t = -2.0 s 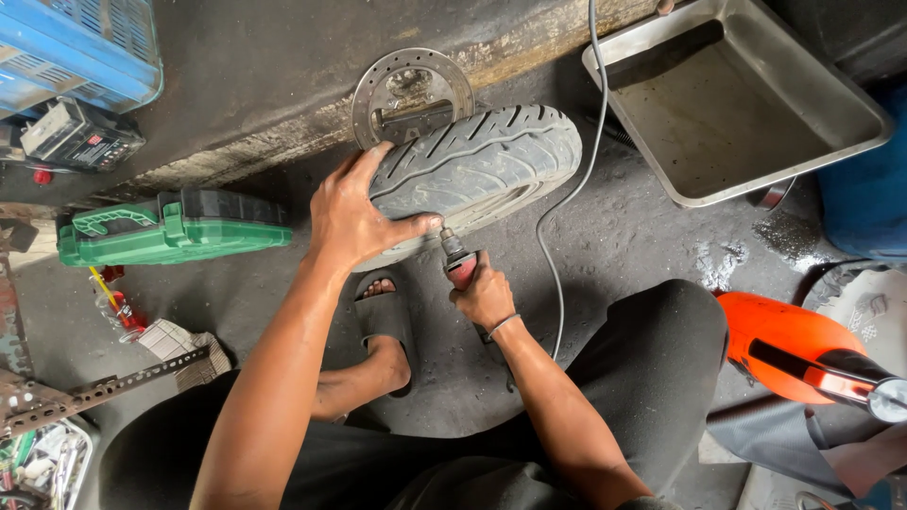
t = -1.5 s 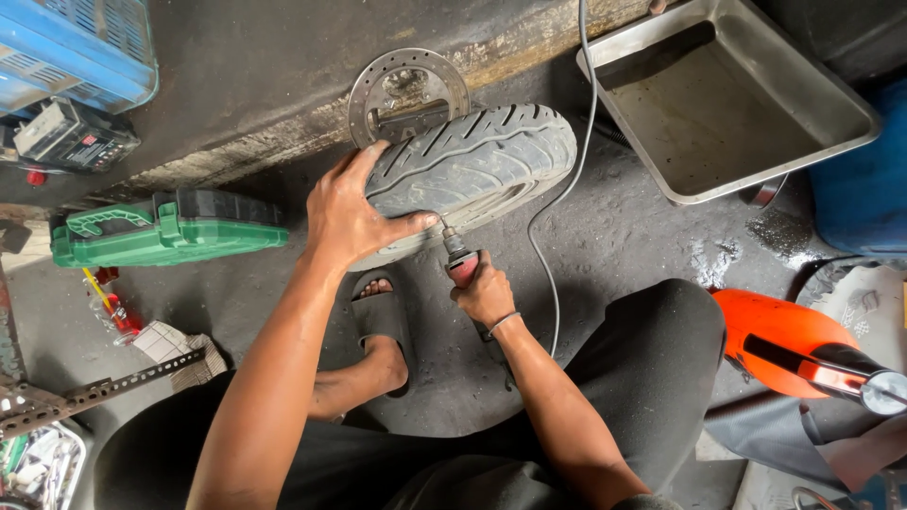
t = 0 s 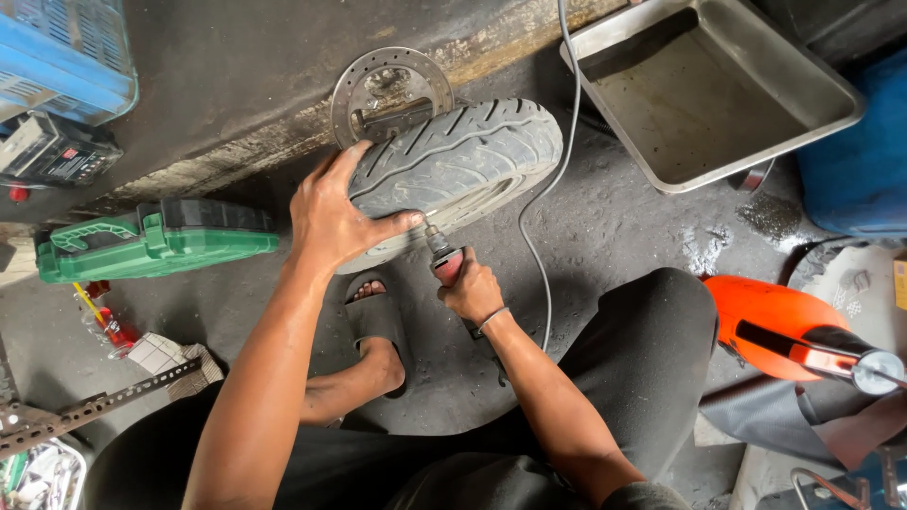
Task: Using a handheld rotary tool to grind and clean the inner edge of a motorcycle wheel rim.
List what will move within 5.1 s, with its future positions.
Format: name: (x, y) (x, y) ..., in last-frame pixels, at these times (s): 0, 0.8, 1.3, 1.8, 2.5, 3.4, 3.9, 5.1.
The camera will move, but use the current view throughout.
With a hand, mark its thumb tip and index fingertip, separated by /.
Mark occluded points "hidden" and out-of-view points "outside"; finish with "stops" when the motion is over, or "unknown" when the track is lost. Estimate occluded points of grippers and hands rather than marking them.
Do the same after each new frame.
red and black corded rotary tool: (446, 264) (441, 262) (443, 264) (455, 256) (458, 253) (455, 254) (457, 255) (470, 273)
left hand: (408, 228)/(368, 153) (414, 223)/(373, 148) (413, 220)/(371, 144) (414, 221)/(373, 146) (414, 223)/(372, 147) (418, 222)/(375, 145) (417, 223)/(375, 146) (418, 171)/(379, 103)
right hand: (444, 291)/(462, 260) (439, 290)/(455, 259) (438, 292)/(456, 262) (454, 284)/(473, 255) (460, 281)/(478, 252) (456, 282)/(473, 253) (457, 282)/(476, 252) (462, 300)/(479, 270)

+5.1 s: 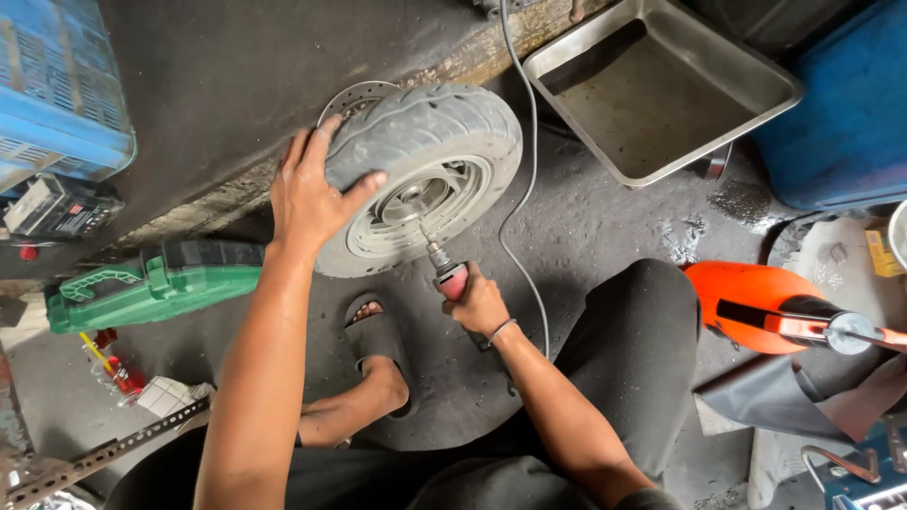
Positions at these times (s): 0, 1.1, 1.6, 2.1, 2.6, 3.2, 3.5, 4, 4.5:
red and black corded rotary tool: (451, 279) (491, 270) (490, 269) (493, 265) (475, 275) (458, 259) (455, 253) (446, 257) (448, 255)
left hand: (383, 180)/(341, 122) (432, 258)/(405, 221) (384, 256)/(348, 264) (375, 220)/(301, 171) (404, 193)/(371, 100) (418, 204)/(370, 121) (406, 210)/(358, 129) (404, 213)/(365, 134) (407, 210)/(368, 131)
right hand: (446, 305)/(460, 275) (479, 297)/(498, 273) (476, 292)/(497, 267) (477, 289)/(499, 265) (467, 299)/(484, 275) (459, 280)/(473, 255) (460, 272)/(472, 252) (449, 281)/(463, 252) (450, 279)/(462, 252)

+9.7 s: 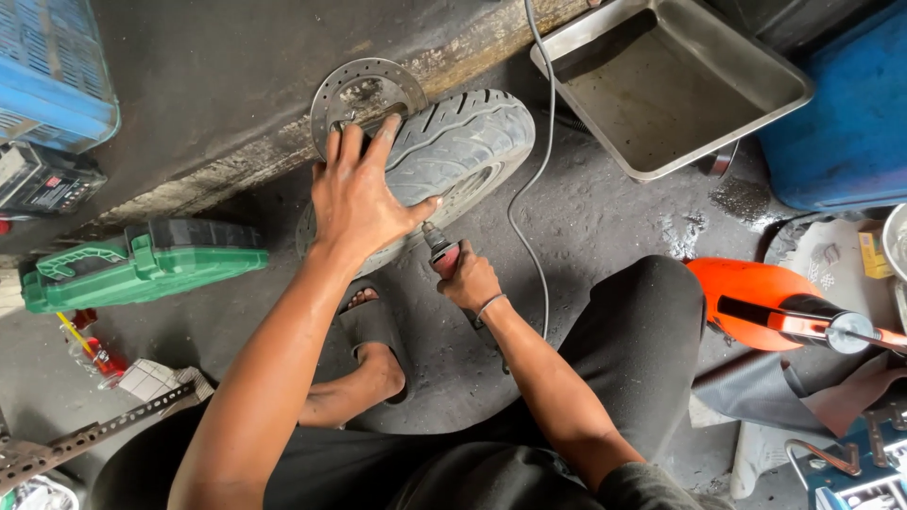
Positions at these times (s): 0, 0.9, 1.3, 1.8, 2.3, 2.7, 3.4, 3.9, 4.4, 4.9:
red and black corded rotary tool: (444, 258) (441, 260) (445, 256) (442, 258) (440, 259) (455, 250) (451, 250) (455, 248) (460, 245) (464, 244)
left hand: (427, 203)/(394, 120) (432, 203)/(400, 121) (432, 205)/(399, 122) (434, 203)/(402, 121) (432, 204)/(400, 120) (436, 206)/(402, 121) (436, 203)/(404, 120) (440, 202)/(408, 119) (442, 203)/(411, 118) (447, 204)/(414, 119)
right hand: (441, 287)/(458, 257) (440, 289)/(453, 259) (446, 286)/(461, 255) (442, 287)/(455, 258) (439, 287)/(453, 256) (456, 277)/(470, 250) (456, 277)/(468, 252) (460, 274)/(472, 249) (465, 271)/(477, 248) (465, 270)/(481, 242)

